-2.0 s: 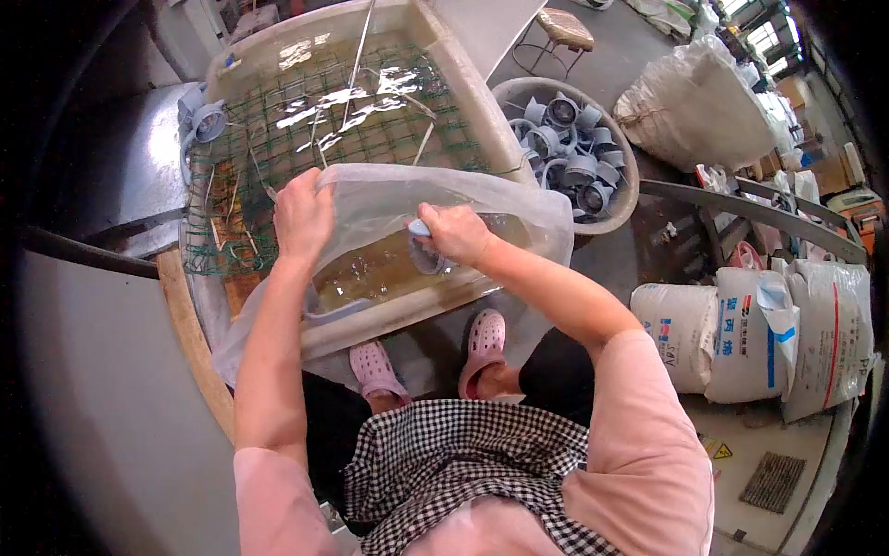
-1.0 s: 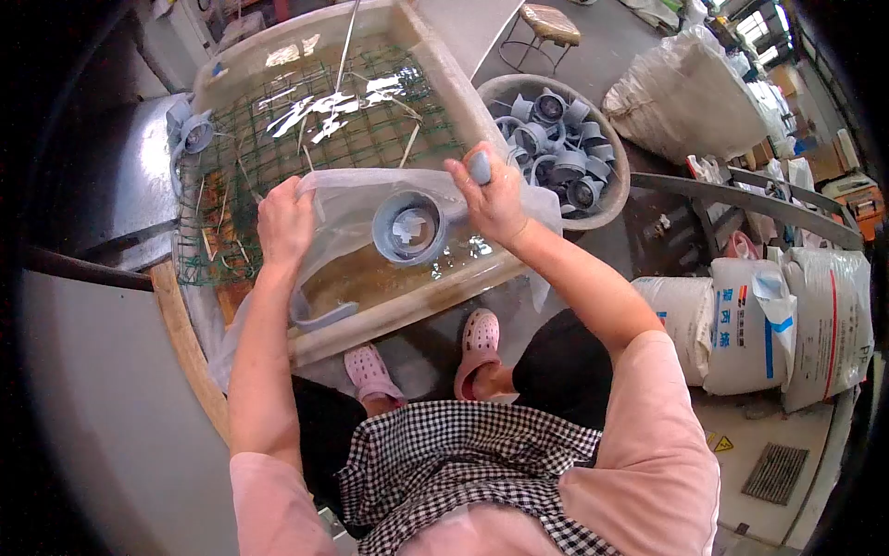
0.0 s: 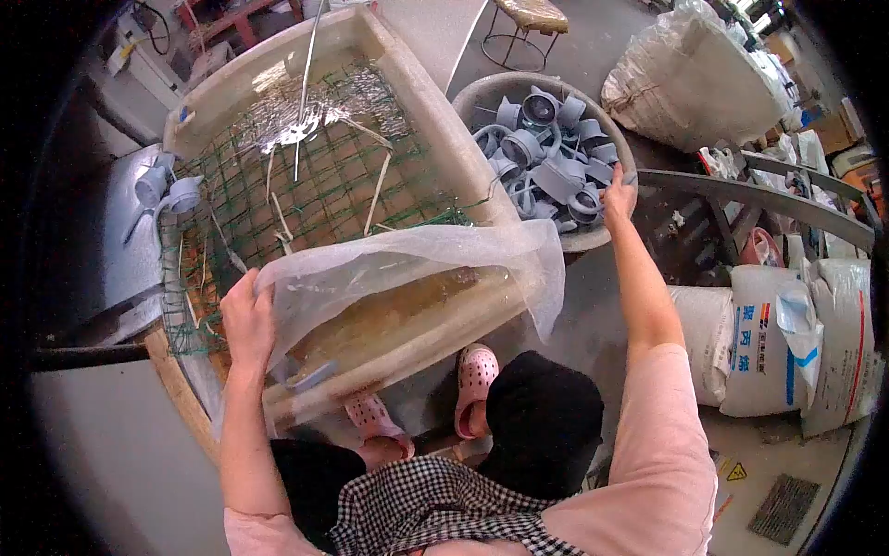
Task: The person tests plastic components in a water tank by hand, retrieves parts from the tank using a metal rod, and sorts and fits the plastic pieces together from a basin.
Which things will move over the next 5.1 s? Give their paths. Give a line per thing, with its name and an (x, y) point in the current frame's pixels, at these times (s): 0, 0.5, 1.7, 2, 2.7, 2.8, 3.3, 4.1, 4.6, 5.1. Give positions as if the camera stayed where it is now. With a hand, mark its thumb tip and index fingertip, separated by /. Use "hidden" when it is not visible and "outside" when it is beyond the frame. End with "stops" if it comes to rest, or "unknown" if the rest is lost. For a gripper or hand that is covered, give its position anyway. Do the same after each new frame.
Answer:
white mesh sheet: (396, 260) (406, 275) (372, 375) (360, 375) (363, 385) stops
green wire grid: (313, 188) (313, 188) (313, 188) (313, 188) (313, 188) (313, 188) (307, 229) (316, 263) (312, 262) (310, 254)
grey plastic cup part with handle: (185, 193) (185, 193) (185, 193) (185, 193) (185, 193) (185, 193) (185, 193) (210, 232) (217, 222) (227, 217)
grey plastic cup part with handle: (153, 188) (153, 188) (153, 188) (153, 188) (153, 188) (153, 188) (153, 188) (176, 229) (172, 227) (194, 214)
left hand: (267, 278)/(263, 284) (320, 312)/(306, 317) (294, 428)/(268, 421) (230, 377)/(222, 376) (242, 399)/(244, 399) (245, 401)/(245, 402) (197, 367)/(204, 362) (258, 392)/(244, 392) (190, 293)/(166, 285) (171, 251)/(160, 252)
right hand: (614, 164)/(606, 186) (498, 149)/(499, 144) (537, 331)/(526, 313) (498, 292)/(493, 280) (451, 256)/(423, 247) (450, 258)/(422, 250) (459, 277)/(438, 273) (474, 308)/(446, 298) (416, 285)/(408, 272) (235, 211)/(228, 183)

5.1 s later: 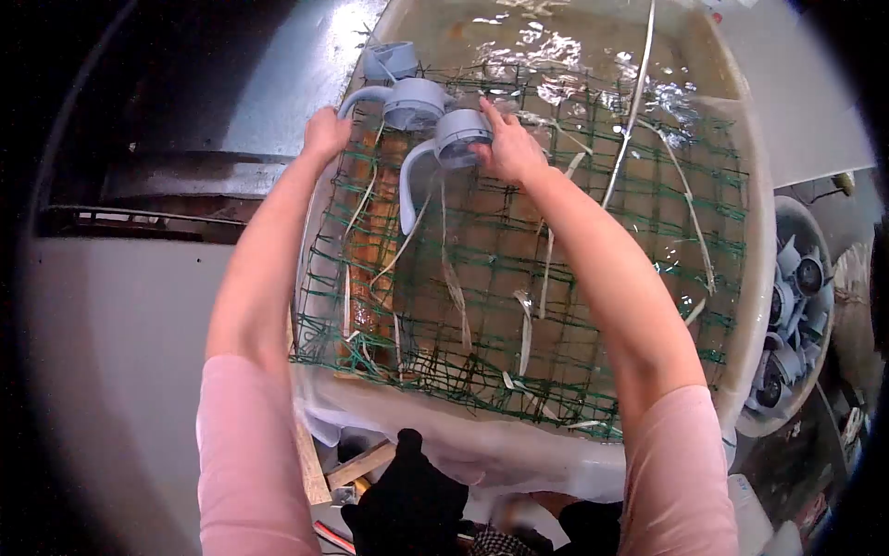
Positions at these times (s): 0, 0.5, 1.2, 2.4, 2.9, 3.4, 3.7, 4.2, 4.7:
grey plastic cup part with handle: (461, 138) (553, 43) (613, 37) stops
grey plastic cup part with handle: (413, 103) (494, 27) hidden hidden hidden hidden hidden hidden hidden
grey plastic cup part with handle: (390, 61) (395, 60) (508, 11) stops
long metal rod: (636, 97) (636, 97) (675, 121) hidden hidden hidden hidden hidden hidden
left hand: (351, 128)/(333, 120) (375, 35)/(359, 45) (417, 142)/(410, 148) unknown
right hand: (483, 143)/(492, 98) (581, 47)/(573, 54) (654, 163)/(667, 159) unknown

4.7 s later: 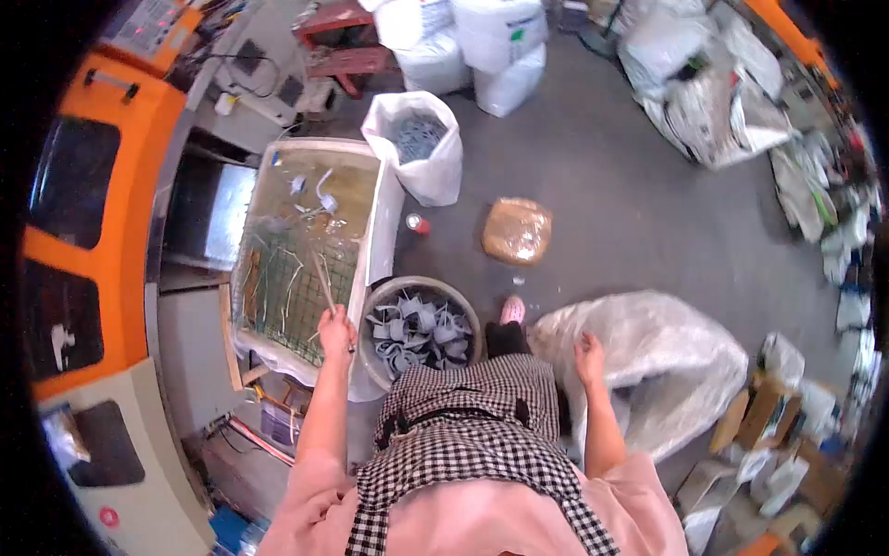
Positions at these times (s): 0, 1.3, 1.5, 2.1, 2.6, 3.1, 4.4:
grey plastic cup part with handle: (297, 185) (297, 185) (297, 185) (297, 185) (297, 185) (285, 179) (264, 218)
long metal rod: (326, 285) (329, 143) (280, 155) (289, 168) (310, 127) (317, 131) (297, 177)
left hand: (341, 304)/(341, 312) (353, 151)/(352, 160) (348, 172)/(350, 177) (378, 158)/(384, 163) (377, 139)/(383, 142) (383, 139)/(390, 140) (389, 176)/(395, 177)
right hand: (576, 346)/(584, 333) (338, 153)/(341, 151) (328, 138)/(324, 134) (322, 140)/(317, 142) (358, 81)/(350, 84) (355, 97)/(347, 99) (320, 140)/(314, 144)

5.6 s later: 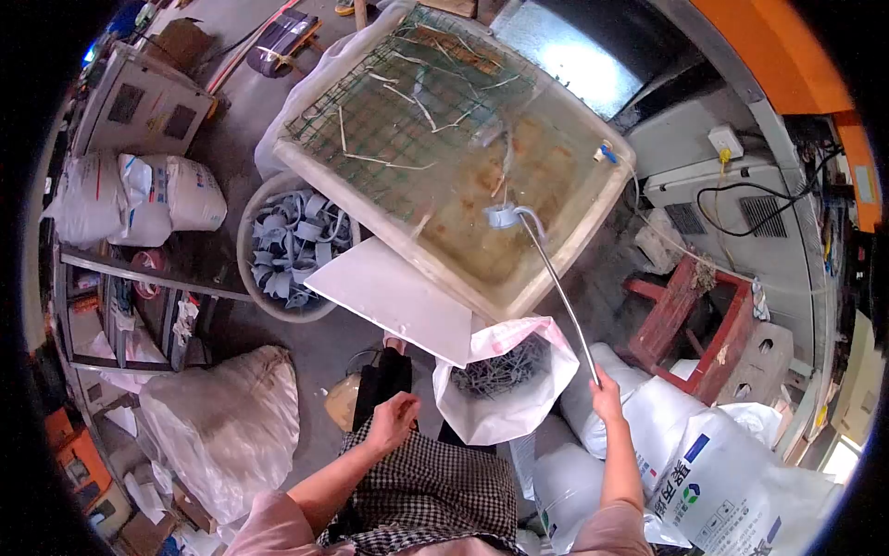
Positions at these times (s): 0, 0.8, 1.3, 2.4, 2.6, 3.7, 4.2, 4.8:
grey plastic cup part with handle: (503, 217) (458, 189) (448, 188) (443, 183) (417, 153) hidden hidden hidden
long metal rod: (563, 295) (527, 254) (525, 195) (505, 280) (481, 243) (500, 249) (475, 215) (487, 236)
left hand: (418, 404)/(416, 404) (395, 395)/(396, 396) (389, 388)/(389, 390) (406, 397)/(408, 398) (398, 393)/(400, 394) (378, 376)/(379, 378) (379, 376)/(381, 376) (364, 327)/(368, 328)
right hand: (591, 384)/(595, 364) (571, 354)/(576, 333) (543, 262)/(548, 246) (552, 361)/(553, 341) (519, 314)/(521, 295) (542, 336)/(546, 316) (503, 271)/(504, 256) (525, 320)/(529, 301)

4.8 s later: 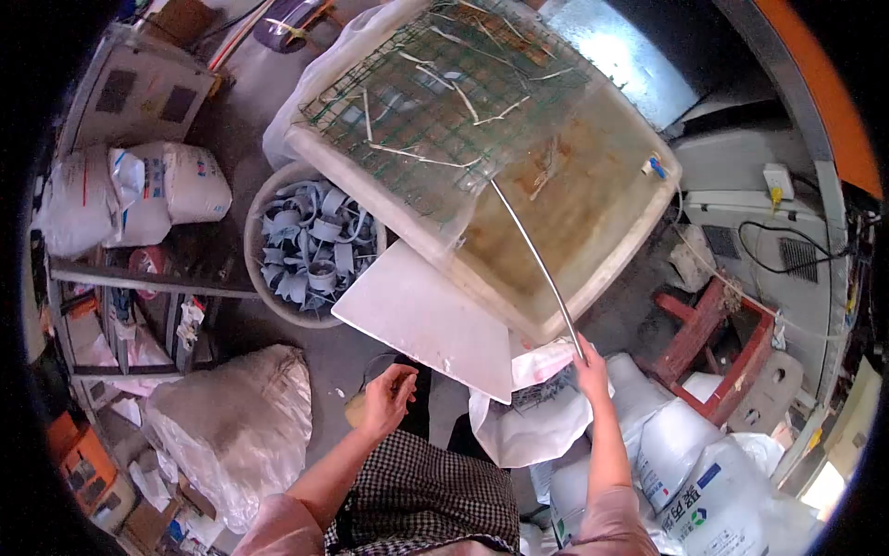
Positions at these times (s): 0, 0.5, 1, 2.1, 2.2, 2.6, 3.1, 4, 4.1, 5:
long metal rod: (539, 261) (603, 236) (594, 189) (612, 182) (570, 156) (441, 56) (433, 73) (410, 162) (415, 168) (578, 204)
left hand: (413, 378)/(415, 375) (374, 335)/(376, 333) (377, 308)/(378, 306) (383, 277)/(384, 279) (376, 286)/(378, 288) (348, 318)/(352, 319) (335, 331)/(339, 332) (348, 331)/(355, 332) (350, 333)/(356, 334) (362, 343)/(365, 345)
right hand: (574, 356)/(579, 336) (602, 362)/(616, 341) (603, 296)/(613, 279) (600, 316)/(622, 290) (579, 295)/(597, 263) (463, 129)/(471, 103) (465, 151)/(473, 123) (477, 260)/(478, 226) (488, 270)/(488, 235) (584, 339)/(600, 314)

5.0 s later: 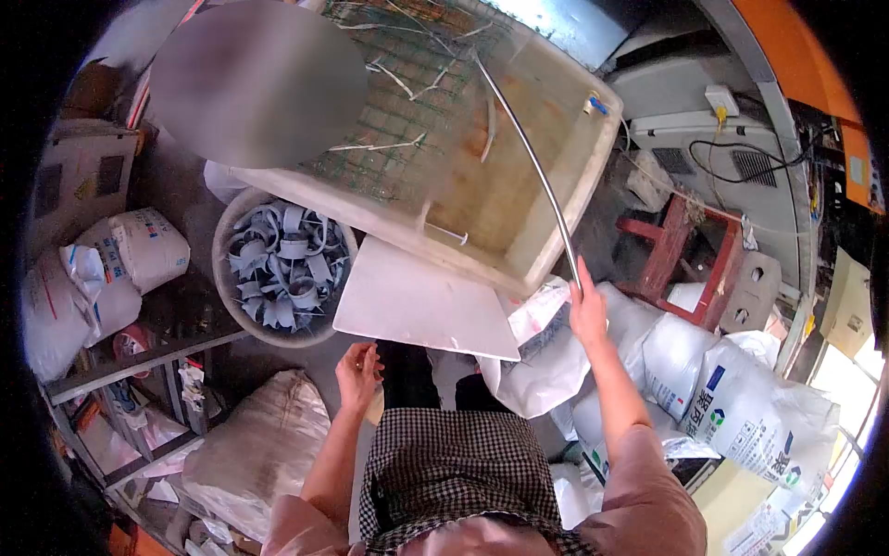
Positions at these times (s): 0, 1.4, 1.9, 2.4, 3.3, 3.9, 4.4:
long metal rod: (536, 164) (479, 186) stops
small plastic sprue: (450, 234) (450, 241) (471, 257) (479, 261) hidden hidden hidden
left hand: (373, 349)/(376, 349) (382, 418)/(382, 415) (380, 413)/(381, 409) (384, 409)/(385, 406) (362, 476)/(354, 468) (287, 460)/(284, 456) (242, 362)/(237, 360)
right hand: (573, 287)/(581, 261) (464, 247)/(465, 235) (481, 252)/(481, 243) (487, 254)/(487, 249) (491, 384)/(493, 360) (319, 372)/(310, 351) (286, 317)/(271, 313)

